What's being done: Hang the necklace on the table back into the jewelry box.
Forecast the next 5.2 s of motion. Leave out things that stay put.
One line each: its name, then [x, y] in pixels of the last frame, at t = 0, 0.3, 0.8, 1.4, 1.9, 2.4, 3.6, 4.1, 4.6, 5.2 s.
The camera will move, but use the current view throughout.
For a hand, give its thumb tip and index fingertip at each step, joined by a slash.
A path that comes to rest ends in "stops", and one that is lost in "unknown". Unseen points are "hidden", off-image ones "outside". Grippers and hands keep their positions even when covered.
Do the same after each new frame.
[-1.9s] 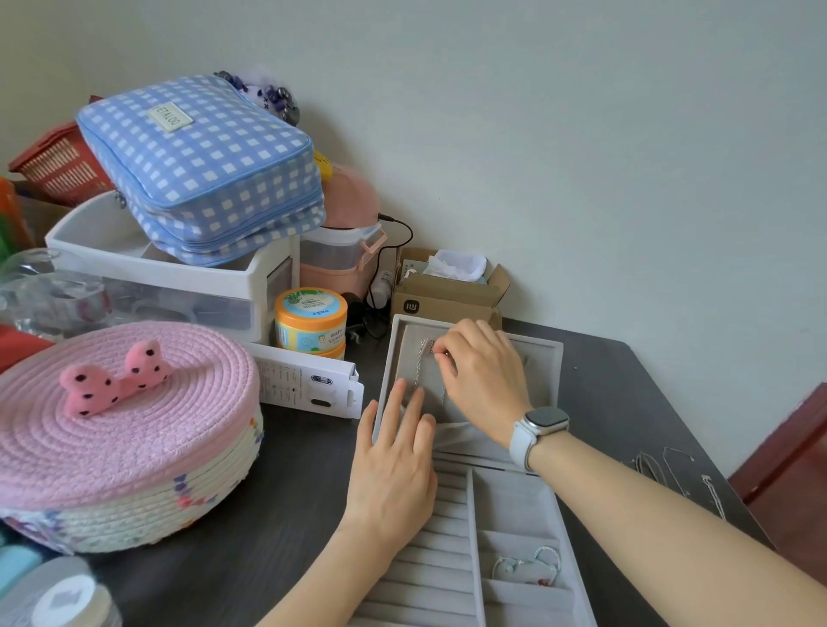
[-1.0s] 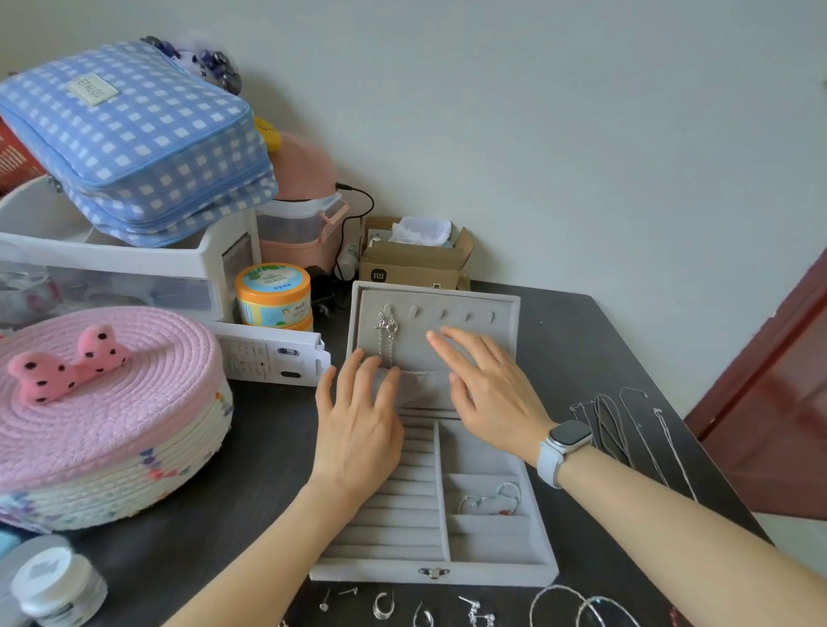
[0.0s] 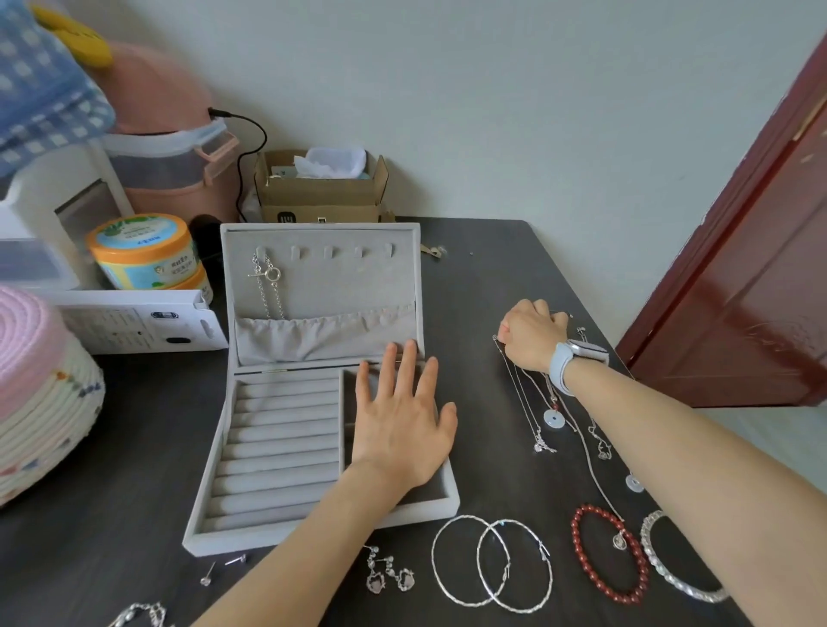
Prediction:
thin necklace with small charm: [525, 401] [523, 393] [419, 215] [294, 184] [284, 260] [289, 264] [296, 274] stops
cord necklace with white disc: [552, 405] [552, 405] [552, 405] [552, 405] [552, 405] hidden [549, 386] [547, 382] [471, 185] [291, 204]
left hand: [450, 393]/[431, 343] [447, 393]/[431, 344] [349, 366]/[343, 325] [302, 358]/[310, 338] [301, 360]/[312, 339] [301, 360]/[312, 342] [449, 398]/[429, 348] [448, 398]/[430, 348] [400, 357]/[393, 326] [307, 356]/[310, 344]
right hand: [518, 336]/[501, 340] [519, 300]/[511, 309] [446, 151]/[423, 144] [322, 131]/[301, 116] [288, 218]/[273, 216] [303, 234]/[304, 234] [515, 343]/[541, 359] [525, 340]/[521, 347] [483, 133]/[468, 117] [341, 158]/[328, 155]

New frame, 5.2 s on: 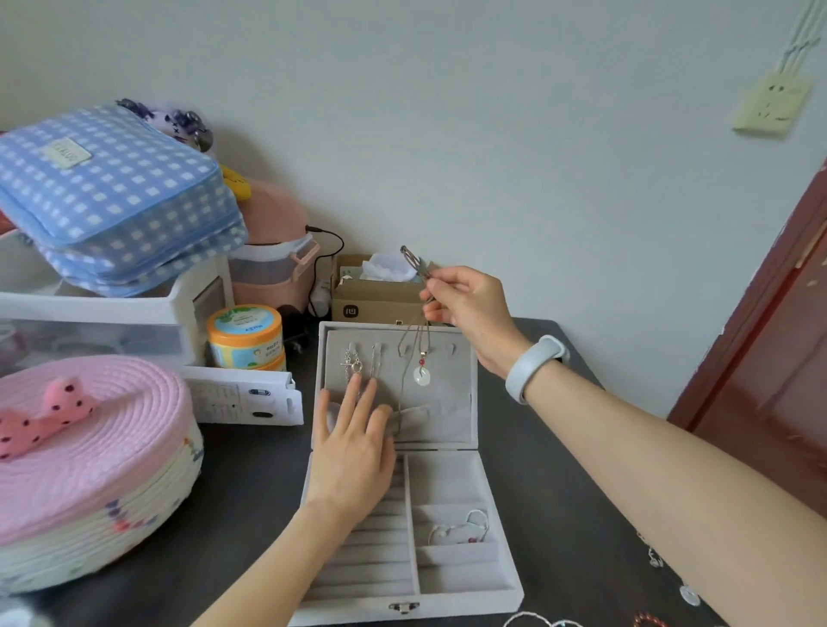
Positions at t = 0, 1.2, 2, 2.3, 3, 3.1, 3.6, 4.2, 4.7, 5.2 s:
cord necklace with white disc: [423, 330] [436, 281] [403, 370] [402, 375] [413, 375] [411, 375] [407, 376] [393, 373] stops
left hand: [382, 439]/[380, 426] [383, 440]/[385, 432] [383, 440]/[385, 430] [383, 440]/[385, 430] [380, 438]/[384, 428] [380, 439]/[385, 428] [380, 439]/[383, 426] [380, 437]/[385, 423] [380, 439]/[381, 414] [524, 478]/[492, 429]
right hand: [432, 283]/[423, 281] [461, 244]/[454, 239] [422, 351]/[418, 356] [422, 371]/[418, 377] [438, 358]/[438, 364] [433, 361]/[437, 385] [423, 365]/[422, 370] [425, 393]/[423, 373] [452, 443]/[436, 414] [627, 460]/[619, 451]

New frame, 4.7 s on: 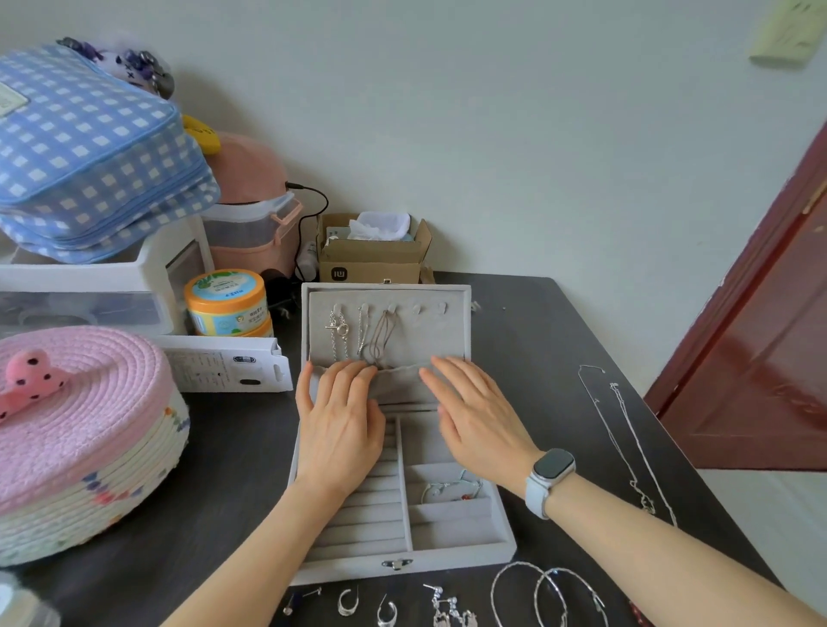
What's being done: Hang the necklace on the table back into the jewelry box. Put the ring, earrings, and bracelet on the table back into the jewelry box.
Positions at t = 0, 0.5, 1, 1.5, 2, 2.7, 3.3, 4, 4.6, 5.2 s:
silver necklace with round pendant: [642, 452] [642, 452] [705, 479] [736, 384] [515, 320] [429, 333] [429, 329] [439, 335] stops
left hand: [372, 402]/[372, 377] [519, 436]/[487, 389] [514, 442]/[486, 396] [513, 441]/[491, 394] [400, 403]/[398, 383] [390, 397]/[396, 382] [390, 396]/[396, 383] [389, 397]/[396, 382] [394, 407]/[393, 378] [340, 619]/[343, 587]
right hand: [446, 403]/[429, 375] [624, 415]/[615, 406] [641, 427]/[634, 428] [663, 311]/[644, 306] [522, 236]/[506, 227] [440, 278]/[427, 277] [448, 299]/[444, 299] [450, 331]/[446, 312] [472, 430]/[461, 391] [386, 603]/[389, 584]

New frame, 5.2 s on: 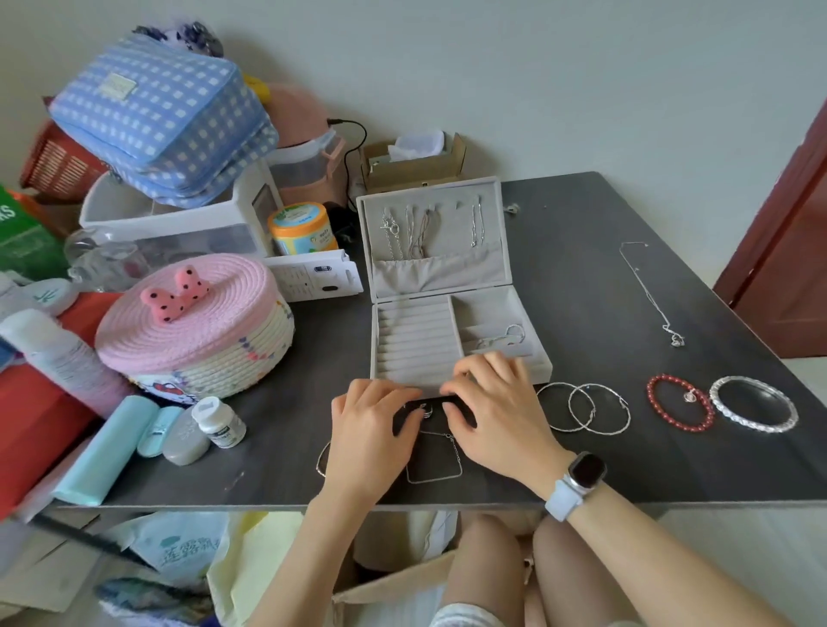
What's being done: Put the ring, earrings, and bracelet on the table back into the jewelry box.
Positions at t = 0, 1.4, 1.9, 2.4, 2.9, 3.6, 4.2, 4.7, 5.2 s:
small silver hoop earring: hidden [380, 396] [381, 372] hidden hidden [398, 313] stops
small silver hoop earring: [426, 411] [470, 419] [459, 377] hidden hidden [414, 310] stops
silver stud earring: hidden hidden [385, 415] [385, 415] [385, 415] [385, 415] [385, 415] [382, 411] [402, 340]
silver stud earring: [400, 408] [400, 408] [400, 408] [400, 408] [400, 408] [400, 408] [400, 408] [421, 373] [441, 339]
left hand: [419, 414]/[419, 399] [386, 398]/[380, 388] [368, 354]/[379, 347] [397, 305]/[400, 293] [400, 313]/[401, 311] [381, 320]/[392, 307] [375, 408]/[375, 384] [376, 407]/[384, 409] [394, 342]/[403, 343]
right hand: [450, 400]/[451, 393] [464, 425]/[462, 402] [460, 365]/[457, 375] [445, 301]/[432, 298] [427, 300]/[418, 296] [433, 303]/[419, 294] [409, 400]/[410, 402] [408, 393]/[413, 400] [443, 337]/[439, 339]

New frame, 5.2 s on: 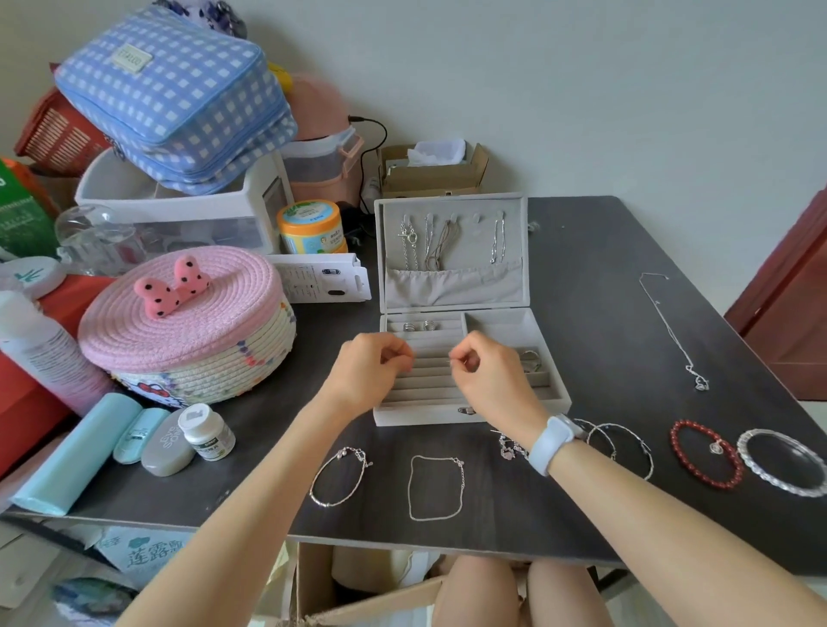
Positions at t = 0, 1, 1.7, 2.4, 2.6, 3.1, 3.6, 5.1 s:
silver stud earring: [454, 361] [448, 364] [429, 362] stops
thin silver chain bracelet: [435, 487] [435, 487] [435, 487] [435, 487] [435, 487] [434, 486] [475, 404] hidden
left hand: [404, 360]/[413, 361] [409, 364]/[419, 361] [408, 375]/[419, 362] [380, 362]/[388, 334] [346, 398]/[353, 384] [342, 443]/[346, 426] [468, 397]/[504, 385] [569, 417]/[547, 405]
right hand: [457, 359]/[452, 360] [453, 359]/[449, 360] [437, 356]/[433, 362] [447, 360]/[431, 344] [461, 369]/[441, 368] [454, 447]/[440, 446] [471, 371]/[462, 375] [616, 420]/[609, 421]

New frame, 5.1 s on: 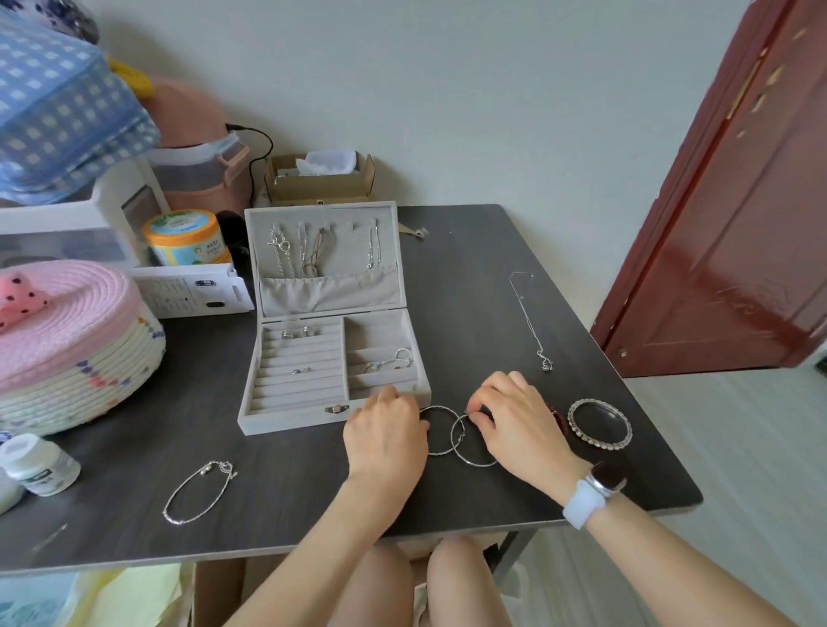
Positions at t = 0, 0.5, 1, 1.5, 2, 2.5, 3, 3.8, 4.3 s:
large silver hoop earring: [437, 430] [456, 454] [364, 317] [383, 340] [374, 337] stops
large silver hoop earring: [477, 440] [503, 403] [457, 334] [430, 324] [372, 336] stops
red bead bracelet: [560, 421] [560, 421] [560, 421] [560, 421] [560, 421] [560, 421] [546, 424] [417, 359] [381, 358]
left hand: [426, 406]/[412, 397] [432, 415]/[432, 404] [354, 303]/[365, 299] [358, 326]/[370, 325] [359, 349]/[347, 319] [363, 348]/[359, 319] [530, 405]/[516, 394] [388, 341]/[395, 342] [361, 346]/[364, 346]
right hand: [469, 404]/[466, 405] [518, 374]/[508, 379] [479, 327]/[474, 326] [455, 318]/[447, 316] [400, 315]/[392, 322] [469, 321]/[461, 303] [593, 403]/[576, 395] [442, 350]/[433, 339] [403, 341]/[396, 342]

